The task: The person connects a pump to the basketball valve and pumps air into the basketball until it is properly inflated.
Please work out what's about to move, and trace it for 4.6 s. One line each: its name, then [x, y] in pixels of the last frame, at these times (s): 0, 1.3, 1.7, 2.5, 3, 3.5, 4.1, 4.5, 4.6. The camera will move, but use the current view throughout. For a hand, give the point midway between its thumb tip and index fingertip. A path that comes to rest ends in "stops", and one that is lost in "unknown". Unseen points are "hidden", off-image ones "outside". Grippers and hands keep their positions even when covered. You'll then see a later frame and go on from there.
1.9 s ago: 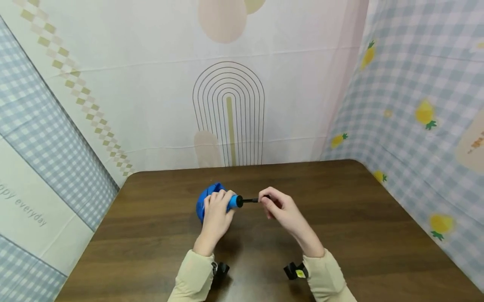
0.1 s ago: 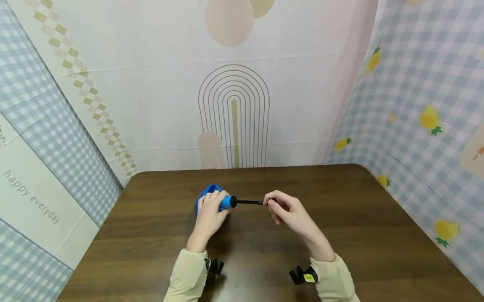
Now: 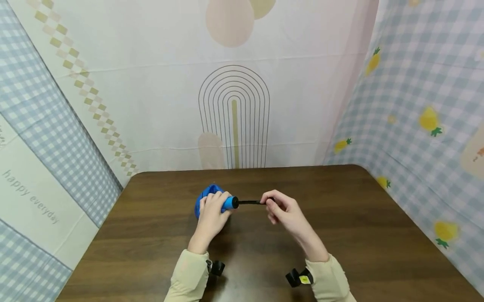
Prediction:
blue and black hand pump: [231, 202] [243, 208] [226, 201] [225, 201] [241, 208] [223, 203] [239, 208] [227, 204] [231, 205]
left hand: [237, 204] [249, 208] [235, 203] [234, 201] [247, 206] [230, 202] [241, 206] [234, 203] [236, 203]
right hand: [264, 202] [253, 207] [262, 206] [259, 209] [249, 212] [250, 218] [247, 218] [255, 217] [253, 216]

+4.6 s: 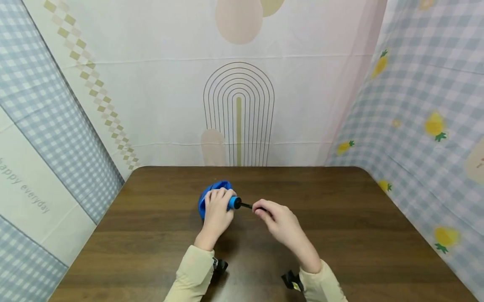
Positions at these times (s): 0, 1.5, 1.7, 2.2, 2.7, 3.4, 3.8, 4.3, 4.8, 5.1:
blue deflated basketball: [214, 199] [215, 200] [216, 202] [217, 204] [221, 207] [212, 202] [216, 204] [210, 203] [212, 202] [207, 200]
blue and black hand pump: [233, 202] [227, 199] [233, 201] [238, 204] [249, 209] [228, 201] [239, 205] [235, 202] [234, 202] [231, 201]
left hand: [238, 201] [235, 198] [239, 199] [243, 201] [253, 207] [233, 200] [242, 202] [239, 202] stops
right hand: [255, 213] [254, 219] [253, 214] [251, 217] [256, 216] [250, 218] [250, 212] [262, 205] [258, 206] [269, 202]

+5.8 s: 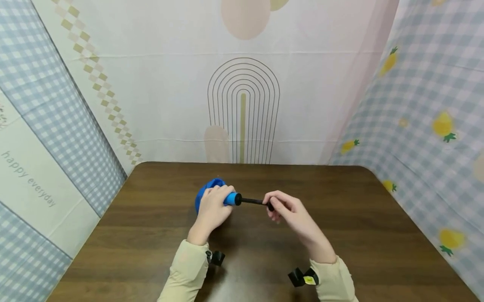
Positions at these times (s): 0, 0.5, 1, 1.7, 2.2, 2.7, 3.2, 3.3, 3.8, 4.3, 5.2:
blue deflated basketball: [210, 197] [205, 209] [211, 209] [211, 209] [206, 206] [207, 205] [211, 207] [212, 207] stops
blue and black hand pump: [231, 199] [243, 205] [248, 206] [249, 206] [239, 203] [236, 200] [244, 204] [244, 204] [236, 199] [236, 200] [229, 197]
left hand: [237, 200] [243, 203] [252, 205] [254, 206] [243, 203] [240, 200] [245, 203] [247, 203] [244, 197] [245, 198] [240, 196]
right hand: [267, 202] [254, 208] [262, 207] [259, 208] [258, 212] [257, 214] [251, 211] [252, 211] [257, 212] stops

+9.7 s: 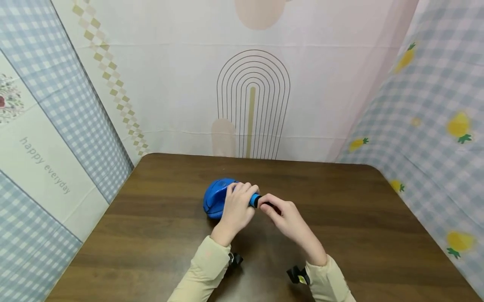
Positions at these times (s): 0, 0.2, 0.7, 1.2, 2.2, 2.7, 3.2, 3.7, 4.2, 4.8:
blue deflated basketball: [221, 199] [220, 198] [218, 196] [215, 194] [214, 198] [212, 199] [208, 195] [217, 196] stops
blue and black hand pump: [254, 200] [251, 200] [244, 196] [235, 192] [233, 192] [232, 195] [237, 187] [252, 196] [246, 192] [243, 191]
left hand: [256, 197] [253, 196] [247, 194] [242, 191] [238, 192] [239, 196] [243, 186] [259, 199] [254, 193] [249, 191]
right hand: [261, 207] [260, 211] [263, 211] [268, 210] [274, 204] [278, 207] [279, 199] [265, 206] [270, 203] [266, 203]

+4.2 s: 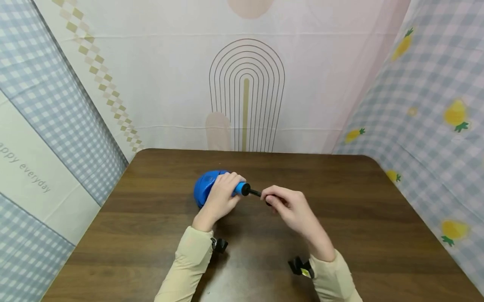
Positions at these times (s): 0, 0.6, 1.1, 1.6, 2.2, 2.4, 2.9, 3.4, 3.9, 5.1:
blue and black hand pump: [240, 188] [238, 187] [232, 182] [244, 188] [245, 188] [231, 182] [239, 185] [248, 191] [248, 189] [235, 186]
left hand: [249, 188] [244, 187] [238, 182] [247, 185] [247, 185] [236, 181] [240, 184] [251, 188] [249, 186] [238, 186]
right hand: [265, 199] [260, 198] [272, 191] [266, 190] [264, 190] [273, 186] [268, 188] [261, 193] stops

